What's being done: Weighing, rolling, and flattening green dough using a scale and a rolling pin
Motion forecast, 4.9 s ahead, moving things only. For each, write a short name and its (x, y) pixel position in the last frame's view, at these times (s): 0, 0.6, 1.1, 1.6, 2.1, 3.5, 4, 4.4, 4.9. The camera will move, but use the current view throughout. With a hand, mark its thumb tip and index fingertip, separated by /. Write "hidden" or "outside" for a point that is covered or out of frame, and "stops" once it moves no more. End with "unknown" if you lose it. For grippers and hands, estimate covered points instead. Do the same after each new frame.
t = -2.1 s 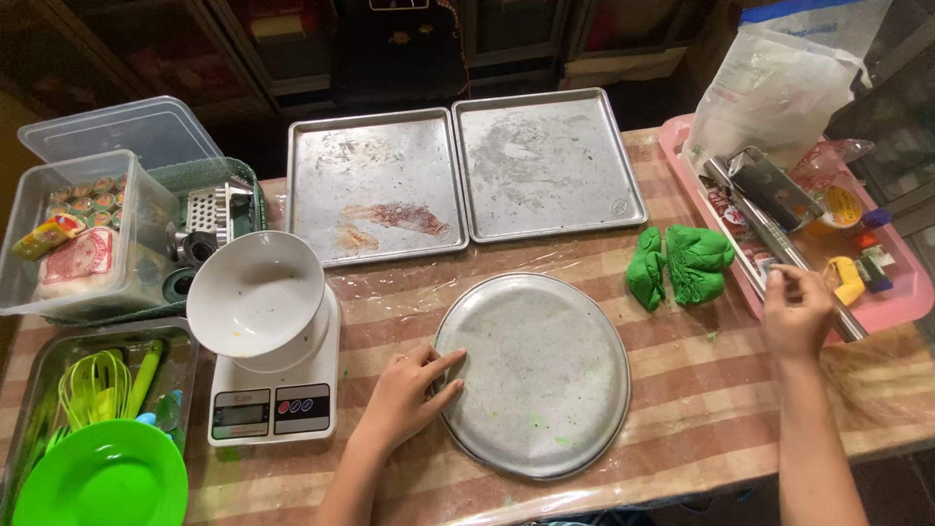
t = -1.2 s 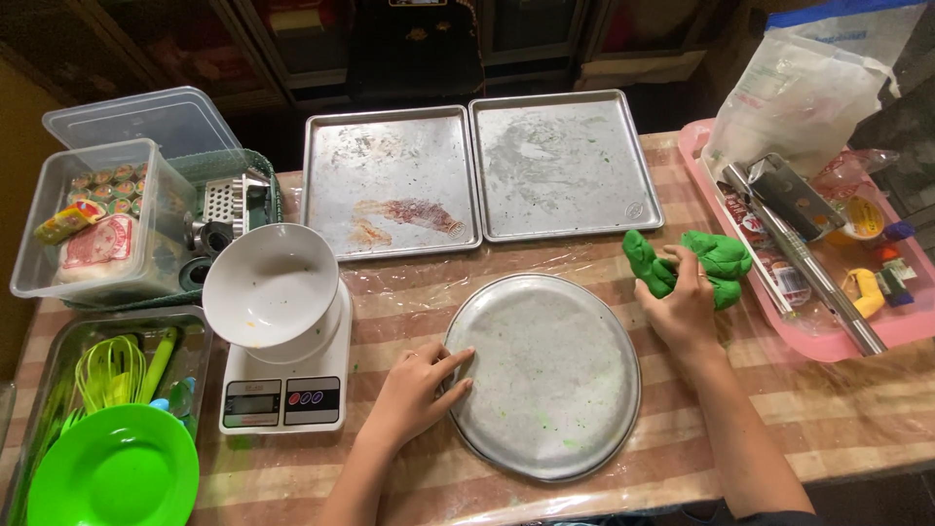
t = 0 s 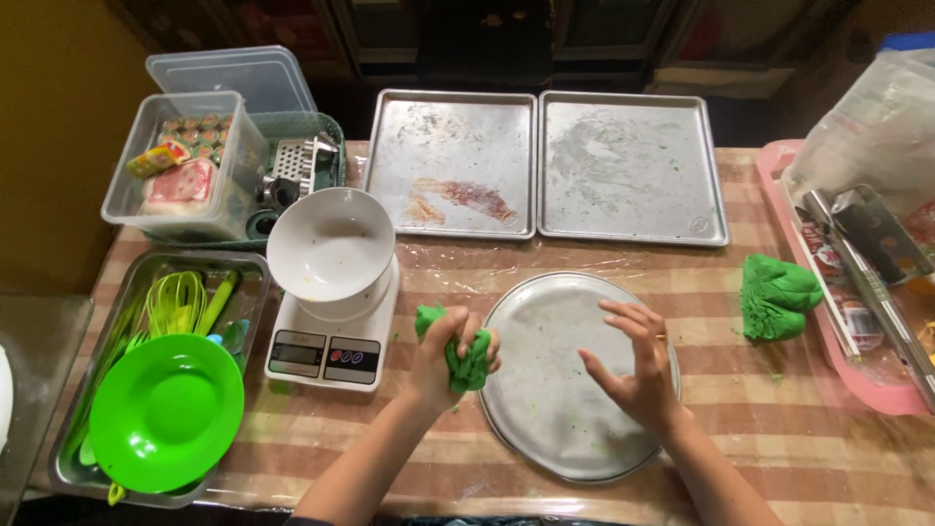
small lump of green dough: (454, 348) (349, 408) (354, 399) (361, 391) (281, 268) (256, 217) (287, 234) (315, 251) (350, 240)
left hand: (465, 314)/(456, 353) (365, 416)/(339, 362) (369, 412)/(340, 381) (390, 386)/(376, 336) (238, 270)/(270, 239) (290, 223)/(251, 205) (310, 232)/(272, 220) (339, 250)/(306, 239) (263, 230)/(260, 226)
right hand: (581, 353)/(607, 325) (586, 344)/(604, 323) (588, 344)/(607, 322) (589, 347)/(607, 325) (586, 348)/(601, 327) (582, 344)/(590, 329) (578, 348)/(583, 340) (576, 351)/(581, 351) (579, 352)/(585, 353)

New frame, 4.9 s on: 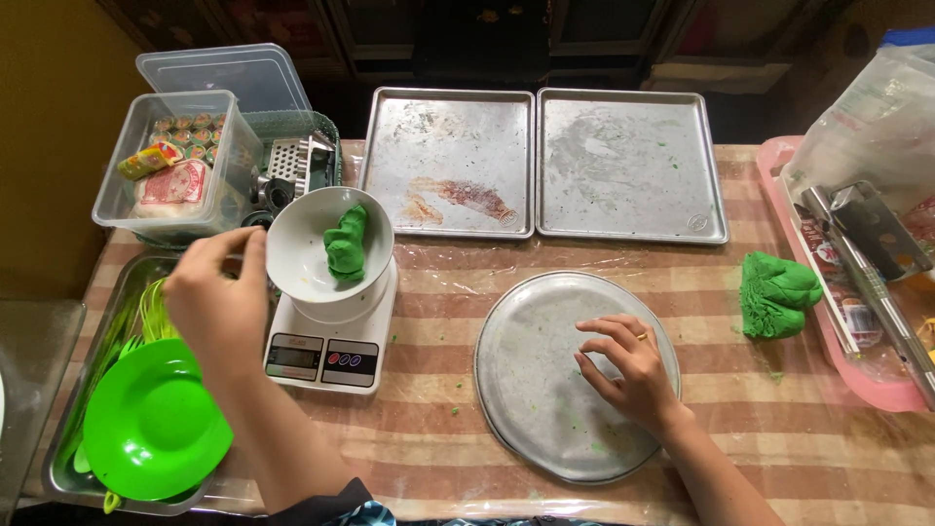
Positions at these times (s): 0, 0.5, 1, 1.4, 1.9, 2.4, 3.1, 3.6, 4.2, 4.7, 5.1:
small lump of green dough: (346, 244) (346, 244) (346, 244) (346, 244) (350, 231) (625, 396) (648, 364) (588, 359) (567, 352) (582, 374) (572, 393)
left hand: (256, 235)/(254, 230) (181, 265)/(174, 270) (196, 258)/(173, 239) (353, 240)/(322, 214) (358, 252)/(342, 222) (616, 397)/(635, 388) (540, 394)/(536, 343) (521, 372)/(515, 371) stops
right hand: (580, 355)/(586, 355) (579, 355)/(585, 355) (578, 356)/(585, 356) (580, 354)/(585, 357) (580, 361)/(588, 361) (635, 358)/(569, 348) (658, 321)/(642, 335) (568, 368)/(574, 352) (544, 339)/(567, 346) (567, 330)/(566, 325) (553, 420)/(559, 400)

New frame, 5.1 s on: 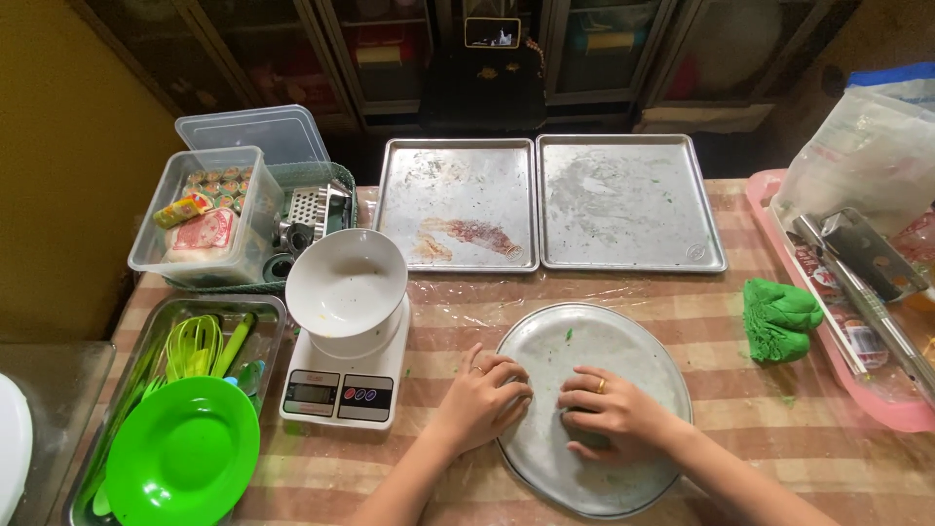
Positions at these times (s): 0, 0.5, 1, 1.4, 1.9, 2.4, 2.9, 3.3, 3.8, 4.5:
small lump of green dough: (581, 418) (576, 401) (585, 381) (581, 400) (583, 401) (591, 391) (578, 389) (605, 391) (584, 396) (593, 382)
right hand: (565, 445)/(570, 426) (546, 396)/(578, 403) (565, 381)/(569, 367) (554, 388)/(572, 391) (560, 402)/(574, 405) (570, 397)/(574, 370) (558, 379)/(581, 385) (598, 400)/(582, 364) (558, 385)/(584, 390) (588, 372)/(566, 347)

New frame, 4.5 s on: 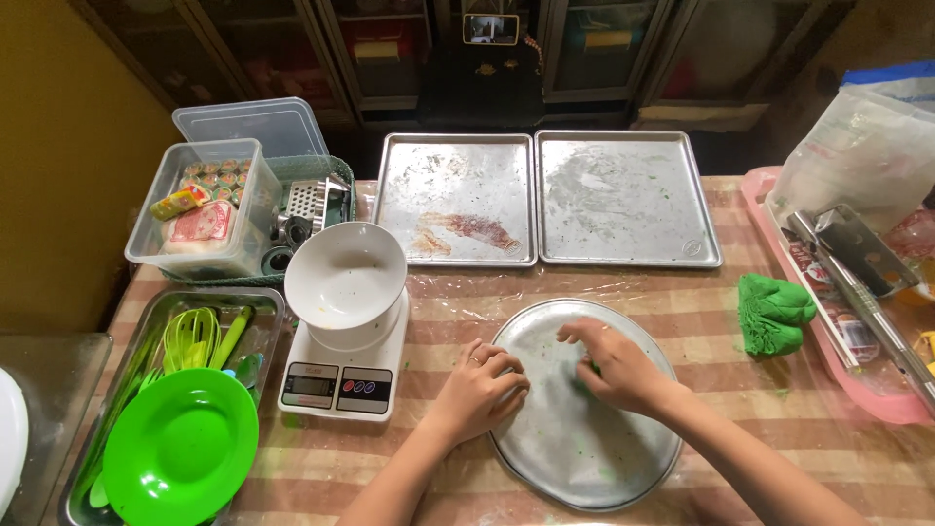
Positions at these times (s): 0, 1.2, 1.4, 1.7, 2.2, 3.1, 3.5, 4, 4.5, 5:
small lump of green dough: (590, 374) (581, 360) (586, 388) (592, 366) (609, 406) (586, 385) stops
left hand: (525, 389)/(523, 385) (538, 445)/(540, 367) (538, 465)/(532, 354) stops
right hand: (585, 364)/(563, 339) (559, 332)/(543, 323) (566, 387)/(549, 365) (571, 337)/(556, 320) (587, 412)/(581, 405) (554, 354)/(555, 329) (550, 359)/(560, 342) (549, 381)/(556, 359) (549, 371)/(570, 378) (562, 380)/(561, 356)

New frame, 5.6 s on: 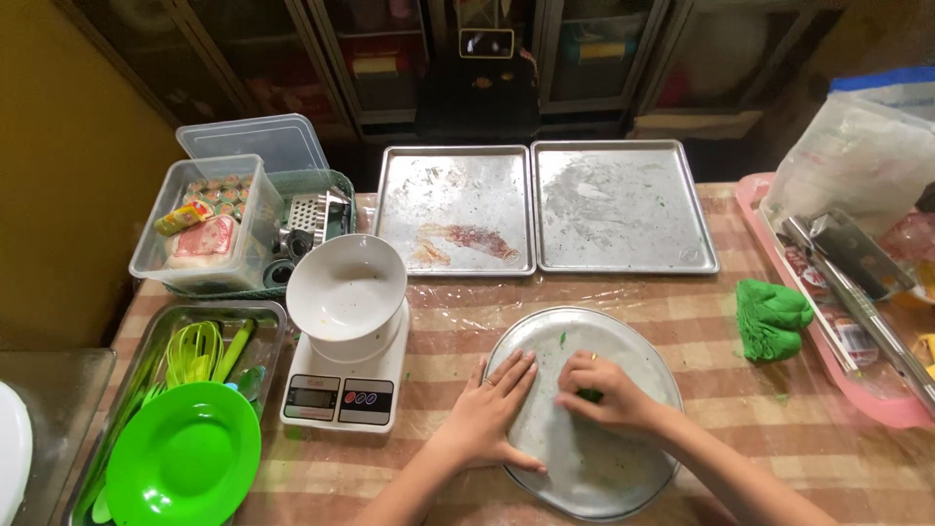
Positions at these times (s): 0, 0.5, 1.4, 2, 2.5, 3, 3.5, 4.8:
small lump of green dough: (589, 392) (569, 389) (583, 366) (583, 383) (593, 370) (580, 391) (583, 389) (585, 377)
right hand: (555, 401)/(570, 401) (543, 383)/(552, 376) (573, 361)/(559, 352) (548, 375)/(538, 331) (565, 367)/(571, 365) (552, 398)/(556, 387) (558, 388)/(566, 388) (570, 379)/(569, 366)

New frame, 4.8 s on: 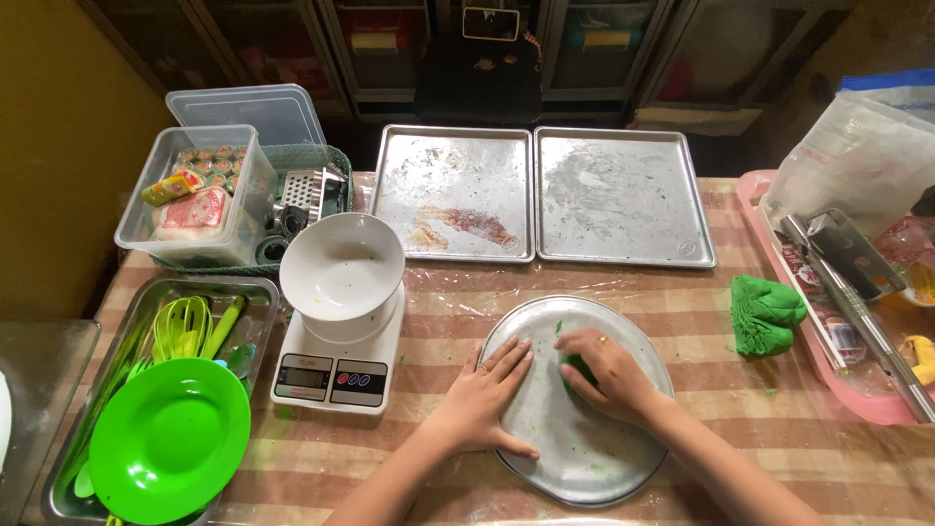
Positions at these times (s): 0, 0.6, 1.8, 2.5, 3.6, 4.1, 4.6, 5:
right hand: (565, 369)/(564, 356) (561, 385)/(563, 362) (555, 368)/(572, 367) (595, 343)/(573, 340) (570, 369)/(575, 371) (557, 372)/(563, 355) (541, 367)/(550, 362) (548, 355)/(555, 351)

